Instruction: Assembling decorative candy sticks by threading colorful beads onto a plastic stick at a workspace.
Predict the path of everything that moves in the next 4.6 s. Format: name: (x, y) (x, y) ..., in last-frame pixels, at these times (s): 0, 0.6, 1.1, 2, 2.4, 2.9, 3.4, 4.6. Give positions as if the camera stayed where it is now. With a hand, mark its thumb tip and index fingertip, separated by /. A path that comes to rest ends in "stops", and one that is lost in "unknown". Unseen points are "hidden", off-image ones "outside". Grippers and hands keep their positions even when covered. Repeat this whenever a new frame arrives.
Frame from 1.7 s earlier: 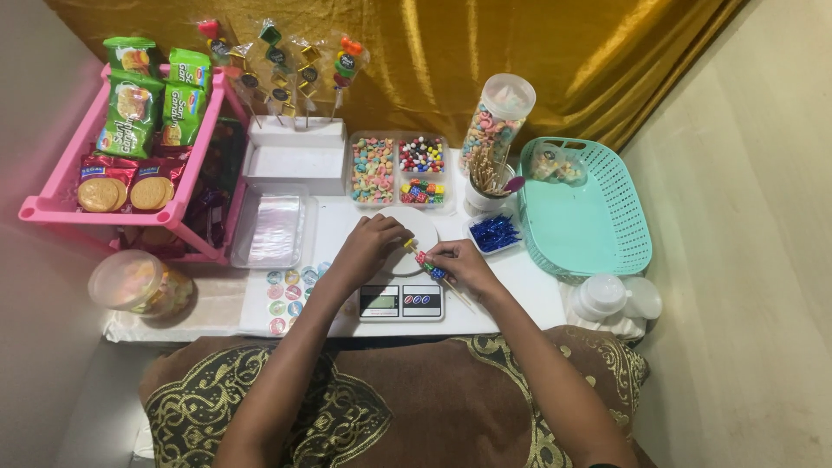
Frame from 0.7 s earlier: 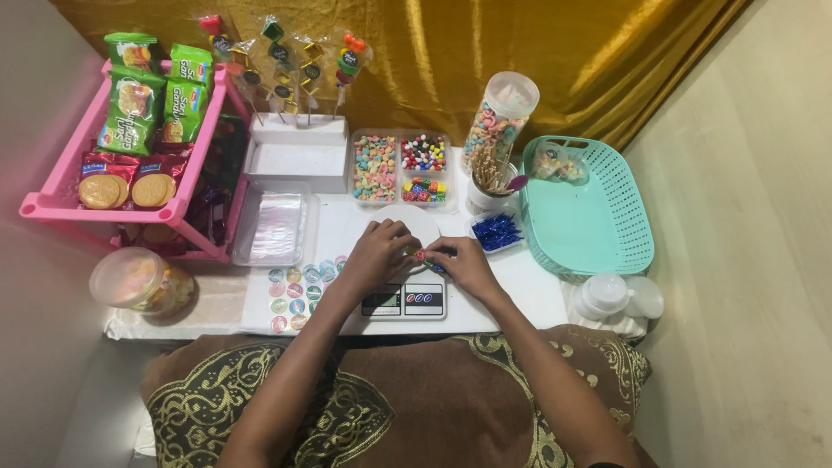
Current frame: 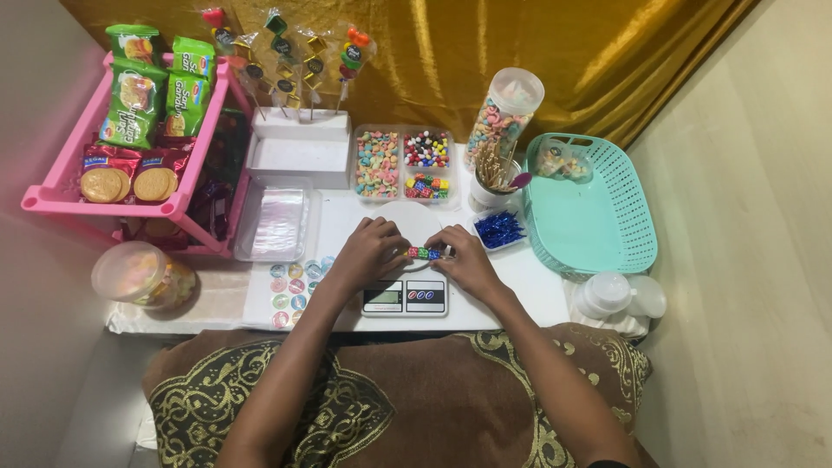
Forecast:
small clear plastic bag: hidden hidden hidden hidden hidden (287, 220) (408, 239) (440, 250)
left hand: (407, 257)/(406, 248) (408, 260)/(404, 248) (414, 262)/(413, 251) (378, 228)/(375, 214) (268, 227)/(263, 225) (277, 214)/(273, 209) (390, 230)/(398, 229) (450, 264)/(442, 240)
right hand: (432, 265)/(426, 246) (432, 264)/(430, 249) (431, 262)/(428, 249) (430, 263)/(427, 247) (433, 256)/(429, 246) (435, 253)/(430, 242) (455, 233)/(438, 218) (442, 244)/(455, 225)

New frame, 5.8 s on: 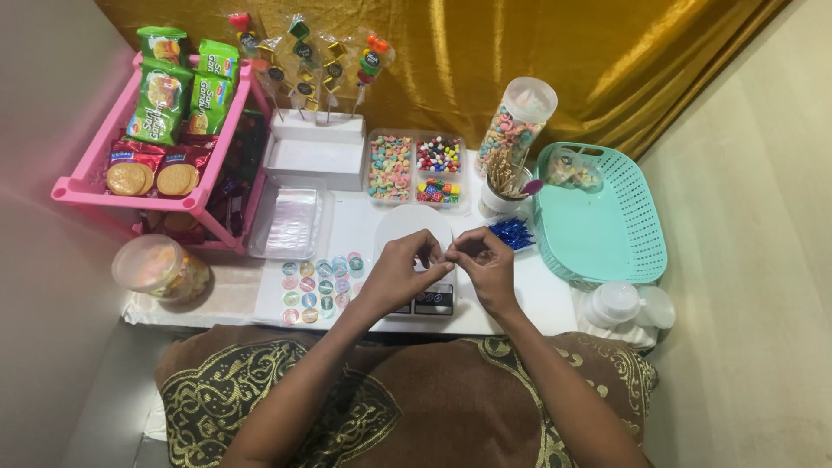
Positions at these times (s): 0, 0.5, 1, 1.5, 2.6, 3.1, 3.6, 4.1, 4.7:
small clear plastic bag: (446, 255) (430, 257) (436, 262) (430, 264) (434, 257) (427, 259) (411, 233) stops
left hand: (447, 269)/(436, 261) (421, 252)/(418, 261) (432, 256)/(427, 262) (424, 250)/(427, 249) (424, 279)/(442, 240) (419, 277)/(429, 253) (384, 256)/(395, 217) (400, 232)/(399, 232) (397, 226)/(394, 234)
right hand: (446, 252)/(455, 243) (439, 259)/(429, 262) (419, 277)/(433, 284) (428, 274)/(437, 288) (434, 265)/(427, 268) (422, 287)/(419, 274) (446, 256)/(431, 246) (445, 256)/(426, 237) (437, 263)/(419, 244)

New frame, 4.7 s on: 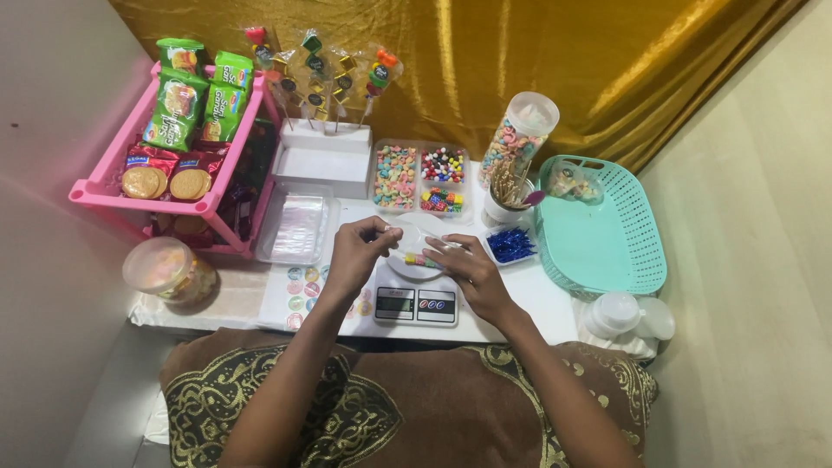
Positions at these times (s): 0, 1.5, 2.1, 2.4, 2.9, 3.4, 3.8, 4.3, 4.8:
small clear plastic bag: (412, 241) (429, 263) (398, 247) (396, 249) (392, 252) (393, 253) (395, 253) (395, 254) (391, 259)
left hand: (401, 233)/(398, 241) (430, 285)/(433, 246) (396, 264)/(392, 231) (392, 258)/(391, 233) (387, 262)/(385, 238) (387, 263)/(386, 240) (391, 264)/(390, 241) (394, 260)/(395, 242) (397, 283)/(397, 235)
right hand: (440, 270)/(422, 251) (438, 273)/(431, 271) (462, 270)/(459, 258) (463, 274)/(460, 265) (465, 269)/(463, 265) stops

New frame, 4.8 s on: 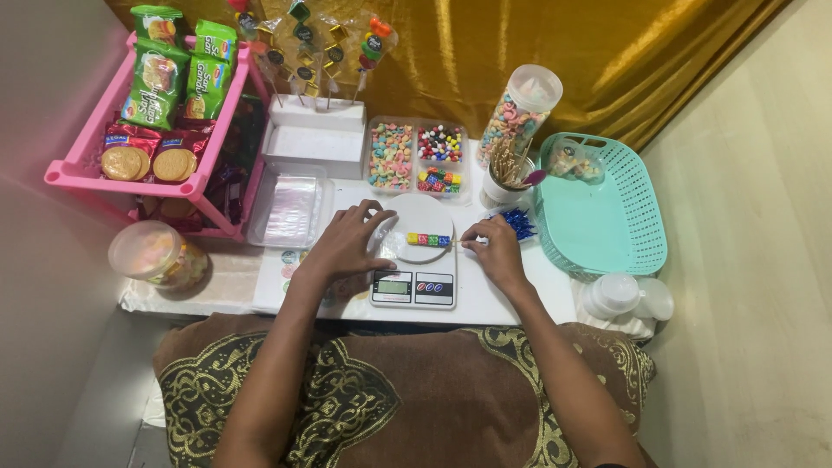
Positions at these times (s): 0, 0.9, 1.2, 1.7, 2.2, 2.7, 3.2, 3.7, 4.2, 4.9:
stick threaded with colorful cube beads: (435, 241) (437, 237) (441, 233) (445, 233) (442, 236) (435, 239) (424, 245) (420, 242) stops
small clear plastic bag: (389, 241) (394, 238) (397, 237) (401, 237) (404, 239) (415, 241) (419, 242) (412, 239) (398, 242) (403, 236)
left hand: (395, 266)/(394, 216) (395, 256)/(394, 221) (397, 255)/(398, 220) (400, 252)/(401, 219) (402, 254)/(403, 222) (415, 254)/(419, 221) (421, 254)/(427, 226) (426, 248)/(430, 208) (364, 242)/(360, 207) (375, 239)/(381, 218)
right hand: (465, 245)/(463, 244) (467, 243)/(469, 241) (470, 239)/(471, 237) (476, 239)/(476, 238) (470, 241)/(471, 239) (463, 244)/(464, 242) (450, 250)/(451, 247) (447, 248)/(448, 242) (458, 253)/(456, 247) (456, 248)/(456, 244)

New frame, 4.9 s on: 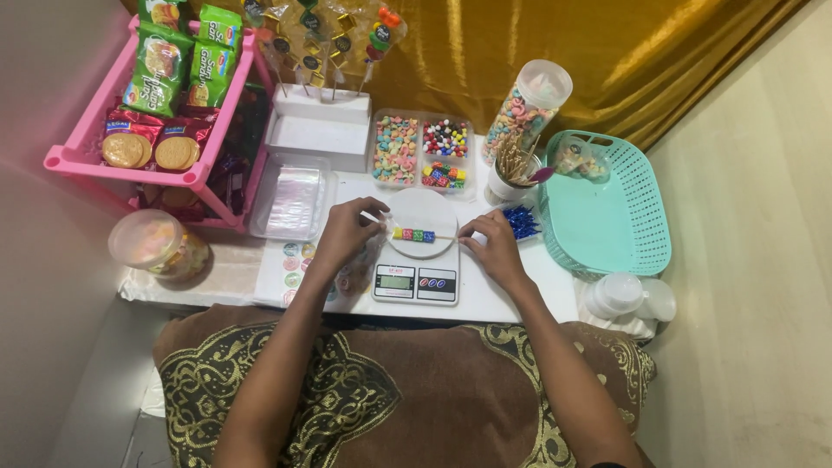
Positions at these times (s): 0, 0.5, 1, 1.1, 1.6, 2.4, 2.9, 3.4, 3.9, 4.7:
small clear plastic bag: (408, 230) (413, 228) (415, 227) (415, 227) (417, 229) (422, 229) (427, 230) stops
left hand: (380, 232)/(386, 211) (385, 238)/(392, 212) (400, 237)/(400, 218) (402, 238)/(404, 219) (407, 238)/(411, 219) (419, 243)/(426, 227) (419, 252)/(423, 243) (419, 247)/(425, 242) (420, 248)/(426, 240) (425, 243)/(427, 237)
right hand: (461, 243)/(461, 240) (463, 240)/(462, 237) (461, 239)/(460, 236) (461, 238)/(459, 235) (457, 239)/(457, 236) (469, 226)/(468, 220) (439, 250)/(444, 244) (437, 250)/(439, 245) (437, 250)/(440, 245) (442, 240)/(445, 243)

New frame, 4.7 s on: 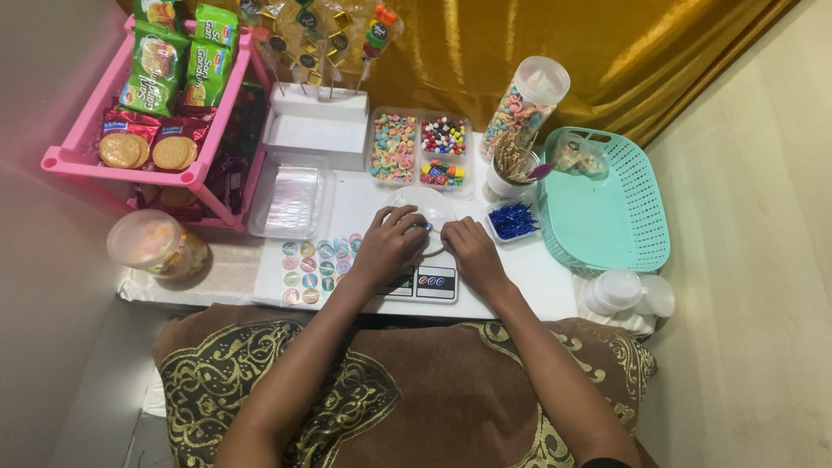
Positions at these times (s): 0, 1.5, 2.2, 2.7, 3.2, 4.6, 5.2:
right hand: (440, 238)/(444, 240) (441, 232)/(441, 234) (436, 226)/(432, 208) (435, 229)/(432, 216) (438, 232)/(433, 223) (435, 238)/(432, 233) (432, 236)/(430, 236)

